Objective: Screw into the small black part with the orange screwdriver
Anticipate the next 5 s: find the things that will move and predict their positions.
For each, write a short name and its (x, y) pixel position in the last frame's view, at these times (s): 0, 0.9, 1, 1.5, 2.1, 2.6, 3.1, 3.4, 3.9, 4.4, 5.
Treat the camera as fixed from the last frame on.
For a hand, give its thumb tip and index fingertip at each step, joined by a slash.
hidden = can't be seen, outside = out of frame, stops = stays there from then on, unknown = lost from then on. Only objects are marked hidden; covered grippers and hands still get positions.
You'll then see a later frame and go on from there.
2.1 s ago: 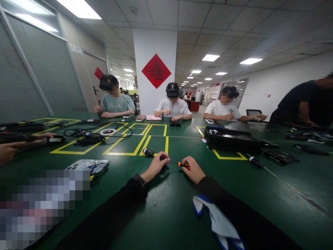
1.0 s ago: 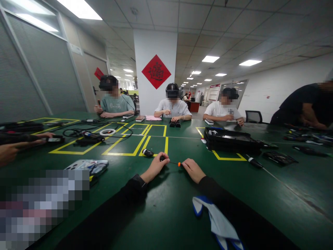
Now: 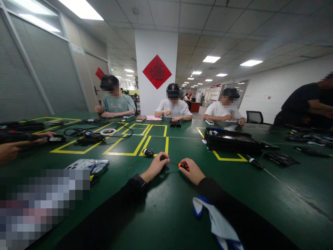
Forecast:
right hand: (182, 168)/(181, 165) (182, 168)/(181, 163) (183, 166)/(180, 165) (183, 165)/(181, 167) (183, 165)/(181, 171) (183, 164)/(180, 168) (186, 159)/(185, 158) (189, 157)/(186, 160) (183, 165)/(185, 161) (187, 162)/(186, 161) (186, 160)/(182, 160)

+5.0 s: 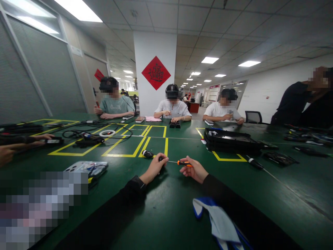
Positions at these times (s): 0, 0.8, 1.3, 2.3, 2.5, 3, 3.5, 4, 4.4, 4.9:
right hand: (186, 161)/(182, 161) (181, 163)/(178, 167) (182, 162)/(179, 169) (180, 172)/(180, 166) (180, 172)/(179, 168) (182, 170)/(180, 167) (182, 170)/(181, 167) (182, 170)/(182, 167) (183, 167)/(182, 169) (182, 168)/(181, 167)

